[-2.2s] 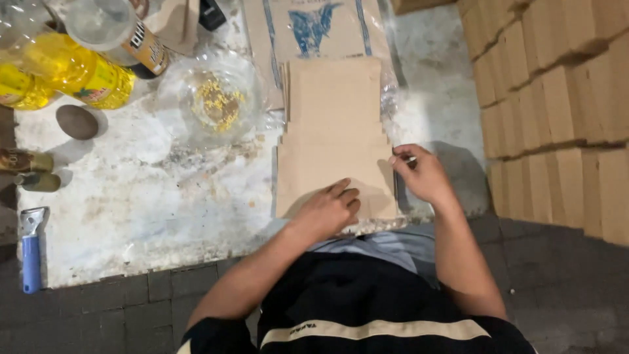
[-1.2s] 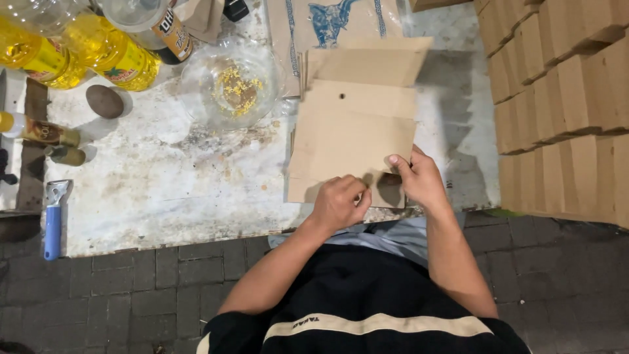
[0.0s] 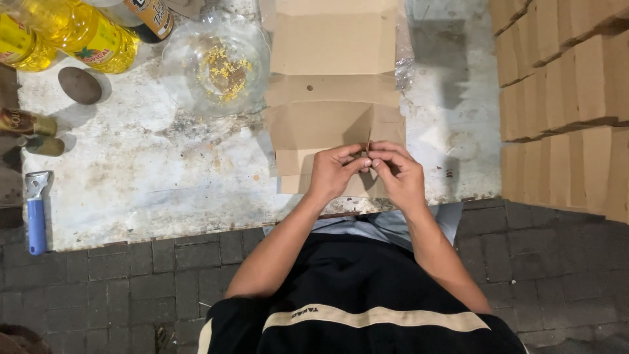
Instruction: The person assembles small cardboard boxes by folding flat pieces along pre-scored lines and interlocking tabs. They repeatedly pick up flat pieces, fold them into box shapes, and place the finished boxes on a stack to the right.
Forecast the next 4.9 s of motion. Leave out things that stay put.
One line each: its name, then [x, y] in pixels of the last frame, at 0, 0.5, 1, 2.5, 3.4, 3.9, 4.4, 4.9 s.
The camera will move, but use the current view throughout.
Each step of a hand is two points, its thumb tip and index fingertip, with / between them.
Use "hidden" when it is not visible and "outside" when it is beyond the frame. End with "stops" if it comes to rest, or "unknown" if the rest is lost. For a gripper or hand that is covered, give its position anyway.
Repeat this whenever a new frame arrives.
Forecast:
brown fold-up cardboard box: [332, 100] [335, 102] [327, 90] [345, 97] [363, 109] [358, 108] [341, 116] [324, 118]
left hand: [370, 160]/[366, 143] [366, 150]/[367, 145] [308, 159]/[301, 163] [342, 162]/[332, 152] [300, 155]/[299, 155] [302, 156]/[302, 153] [375, 127]/[373, 123] [354, 123]/[356, 112]
right hand: [372, 159]/[369, 154] [372, 154]/[380, 154] [391, 141]/[406, 114] [348, 167]/[350, 159] [433, 156]/[457, 126] [381, 147]/[406, 112] [365, 157]/[391, 143] [374, 153]/[377, 158]

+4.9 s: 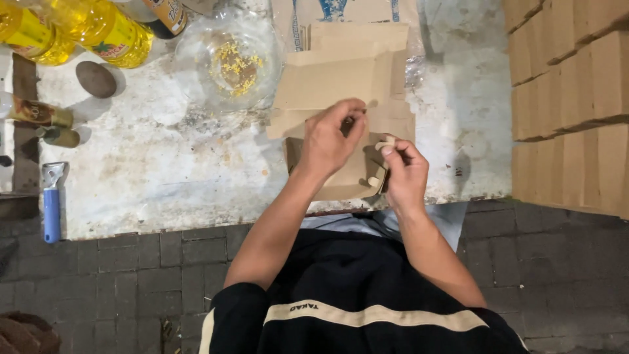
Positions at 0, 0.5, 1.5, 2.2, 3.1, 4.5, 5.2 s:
brown fold-up cardboard box: [334, 113] [328, 129] [331, 128] [381, 118] [398, 157] [378, 167] [370, 131]
left hand: [364, 118]/[366, 106] [371, 151]/[373, 150] [363, 153]/[374, 149] [333, 136]/[317, 110] [368, 158]/[368, 158] [336, 164]/[341, 124] [383, 150]/[359, 131]
right hand: [383, 148]/[386, 153] [378, 149]/[382, 153] [365, 159]/[372, 142] [405, 141]/[422, 124] [406, 162]/[400, 157] [421, 150]/[454, 121] [391, 150]/[395, 146]

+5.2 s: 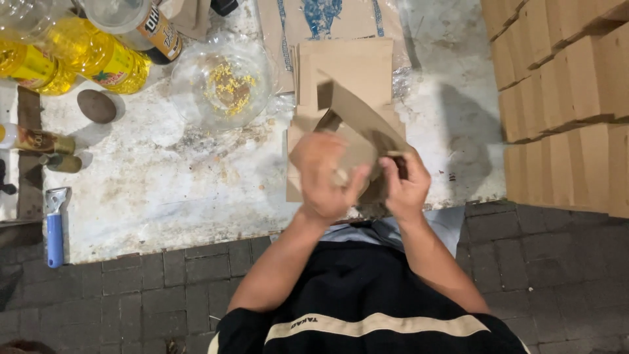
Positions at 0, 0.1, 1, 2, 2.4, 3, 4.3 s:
brown fold-up cardboard box: [359, 143] [349, 144] [337, 148] [335, 144] [338, 145] [352, 170] [370, 140]
left hand: [371, 160]/[346, 144] [405, 186]/[388, 167] [360, 178]/[356, 178] [360, 176]/[361, 174] [367, 186]/[367, 182] [310, 146]/[293, 126] [372, 177]/[374, 176]
right hand: [382, 159]/[385, 155] [371, 167]/[391, 142] [368, 178]/[373, 174] [371, 176]/[370, 175] [371, 180]/[382, 177] [409, 159]/[425, 158] [381, 177]/[385, 170]

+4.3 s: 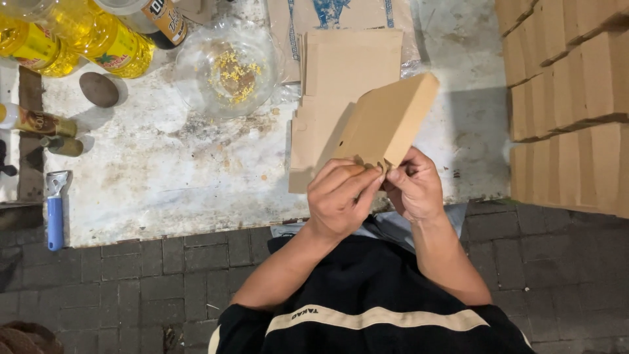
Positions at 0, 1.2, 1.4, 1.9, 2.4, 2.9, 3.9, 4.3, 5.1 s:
brown fold-up cardboard box: [378, 133] [351, 128] [344, 124] [342, 119] [327, 107] [340, 116] outside outside hidden
left hand: [380, 170]/[382, 168] [323, 148]/[322, 142] [315, 149]/[318, 142] [327, 161]/[331, 152] [278, 135]/[271, 124] [338, 166]/[338, 157] [363, 156]/[361, 143] [348, 207]/[335, 176] [347, 193]/[340, 177]
right hand: [387, 171]/[391, 164] [399, 157]/[420, 140] [380, 158]/[396, 138] [343, 168]/[353, 134] [361, 149]/[363, 130] [349, 155]/[348, 136] outside outside [404, 151]/[414, 127]

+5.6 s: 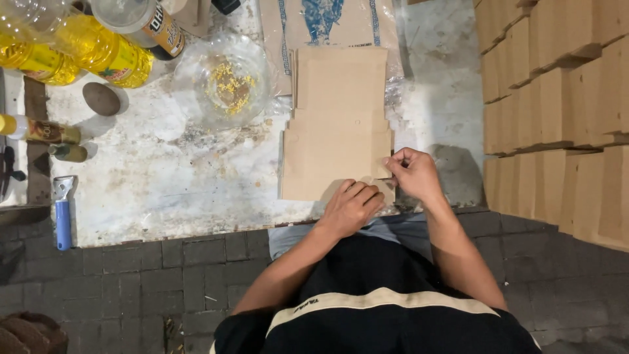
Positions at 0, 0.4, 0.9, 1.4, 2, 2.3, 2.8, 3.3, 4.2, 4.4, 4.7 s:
brown fold-up cardboard box: [338, 126] [338, 122] [344, 116] [341, 119] [331, 121] [331, 121] [336, 116] [328, 124] [338, 113] [333, 116] [334, 117]
left hand: [386, 203]/[382, 197] [368, 177]/[370, 175] [357, 189]/[358, 185] [350, 202]/[343, 208] [353, 182]/[354, 182] [357, 178]/[356, 168] [353, 176]/[360, 162] [299, 177]/[278, 176] [337, 188]/[323, 167] stops
right hand: [387, 161]/[389, 166] [399, 152]/[388, 157] [383, 158]/[375, 155] [369, 167]/[373, 162] [365, 180]/[372, 162] [364, 178]/[371, 162] [359, 176]/[368, 168] [381, 164]/[385, 160] [365, 174]/[369, 181] [350, 184]/[347, 181] [348, 186]/[347, 180]

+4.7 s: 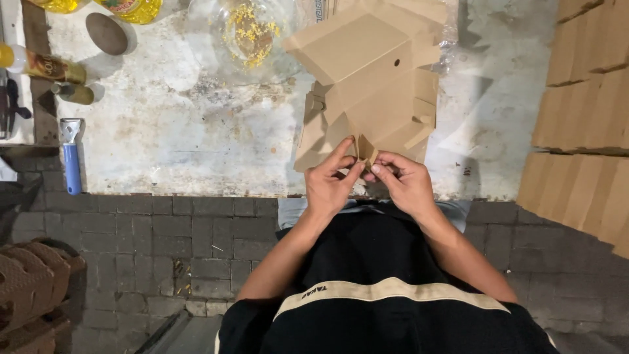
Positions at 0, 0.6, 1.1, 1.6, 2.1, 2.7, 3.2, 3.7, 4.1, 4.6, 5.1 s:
brown fold-up cardboard box: [369, 87] [373, 85] [373, 83] [384, 103] [355, 112] [331, 128] [329, 125] [360, 118] [379, 101] [433, 137] [447, 164]
left hand: [358, 164]/[347, 138] [362, 166]/[354, 141] [344, 157]/[338, 147] [319, 144]/[310, 131] [375, 119]/[378, 113] [377, 154]/[376, 151] [364, 149]/[366, 143] [368, 156]/[368, 149] [334, 132]/[312, 119] [386, 172]/[389, 168] [381, 163]/[376, 161]
right hand: [372, 167]/[371, 160] [370, 168]/[370, 157] [373, 185]/[362, 160] [400, 142]/[422, 112] [381, 164]/[396, 151] [385, 143]/[387, 151] [389, 144]/[385, 137] [403, 139]/[408, 136] [427, 123]/[453, 111] [418, 147]/[437, 122] [414, 152]/[421, 131]

